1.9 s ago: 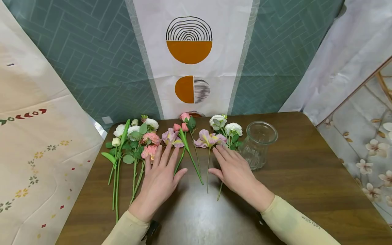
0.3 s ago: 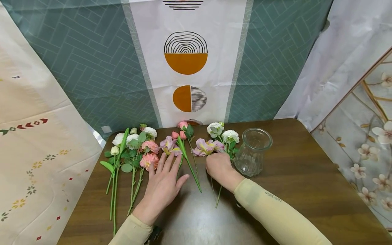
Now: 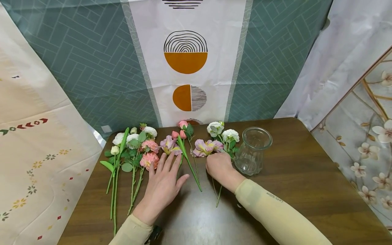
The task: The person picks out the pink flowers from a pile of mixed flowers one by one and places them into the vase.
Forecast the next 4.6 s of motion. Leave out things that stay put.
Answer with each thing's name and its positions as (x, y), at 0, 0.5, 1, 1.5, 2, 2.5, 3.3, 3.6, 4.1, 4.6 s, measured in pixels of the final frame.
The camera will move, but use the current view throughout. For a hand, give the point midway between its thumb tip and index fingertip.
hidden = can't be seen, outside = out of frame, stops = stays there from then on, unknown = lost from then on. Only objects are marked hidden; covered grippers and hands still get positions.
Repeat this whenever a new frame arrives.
pink-purple iris: (207, 151) (204, 145) (211, 142) (222, 139) (226, 138) (223, 139) (213, 134) (222, 124) (245, 99) (256, 99)
left hand: (182, 165) (181, 164) (183, 161) (193, 160) (208, 165) (217, 164) (219, 159) (225, 148) (248, 128) (256, 126)
right hand: (209, 166) (210, 160) (211, 156) (220, 152) (223, 152) (220, 152) (229, 152) (247, 152) (265, 148) (271, 147)

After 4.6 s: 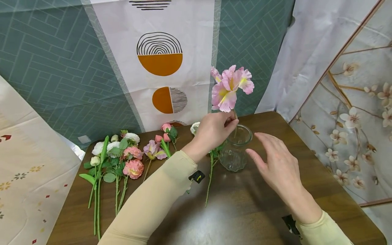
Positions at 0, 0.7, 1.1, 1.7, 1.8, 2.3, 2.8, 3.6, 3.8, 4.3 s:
pink-purple iris: (232, 97) (228, 111) (230, 113) (232, 115) (233, 117) (240, 120) (245, 120) (241, 128) stops
left hand: (235, 123) (232, 131) (233, 133) (234, 133) (234, 132) (234, 134) (231, 136) (229, 133) (224, 134) (187, 140)
right hand: (250, 143) (249, 141) (244, 137) (231, 139) (230, 140) (230, 141) (230, 140) stops

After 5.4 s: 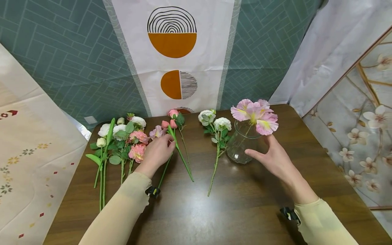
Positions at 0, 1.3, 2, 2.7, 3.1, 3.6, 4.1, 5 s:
pink tulip with leaves: (176, 142) (176, 140) (178, 136) (184, 127) (189, 126) (194, 129) (199, 129) (204, 130)
left hand: (172, 142) (175, 146) (174, 143) (181, 135) (188, 137) (192, 141) (196, 143) (200, 145)
right hand: (252, 138) (238, 164) (228, 164) (216, 151) (209, 134) (197, 126) (197, 131) (202, 132)

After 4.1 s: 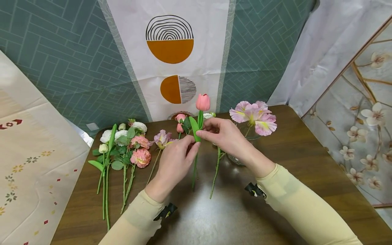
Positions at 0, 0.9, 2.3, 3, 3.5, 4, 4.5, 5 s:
pink tulip with leaves: (198, 131) (203, 132) (246, 114) (267, 101) (276, 95) (281, 91) (257, 110) (248, 118)
left hand: (196, 146) (200, 147) (218, 140) (229, 139) (232, 140) (234, 141) stops
right hand: (197, 133) (201, 135) (246, 111) (270, 97) (279, 87) (284, 83) (260, 104) (248, 119)

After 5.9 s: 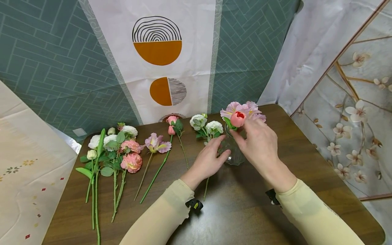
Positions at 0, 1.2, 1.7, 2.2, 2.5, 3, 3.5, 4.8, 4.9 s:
pink tulip with leaves: (234, 127) (228, 124) (228, 120) (227, 122) stops
left hand: (226, 143) (226, 143) (226, 143) (223, 144) (216, 143) (195, 143) (173, 148) (162, 165) (162, 165)
right hand: (235, 131) (228, 130) (229, 126) (229, 128) (228, 128) (222, 133) (201, 151) (183, 162) (183, 161)

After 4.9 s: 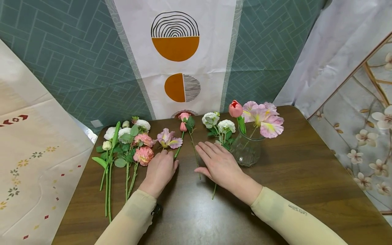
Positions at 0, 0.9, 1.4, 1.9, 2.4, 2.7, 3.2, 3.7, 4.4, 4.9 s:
pink tulip with bare stem: (178, 151) (181, 151) (180, 152) (182, 149) (187, 149) (190, 149) (194, 147) (192, 144) (189, 149) (190, 153)
left hand: (173, 160) (171, 161) (171, 159) (175, 154) (180, 148) (183, 148) (185, 148) (187, 149) (189, 150) (191, 151)
right hand: (194, 158) (198, 158) (199, 156) (201, 148) (202, 141) (201, 138) (198, 131) (193, 132) (192, 136) (193, 136)

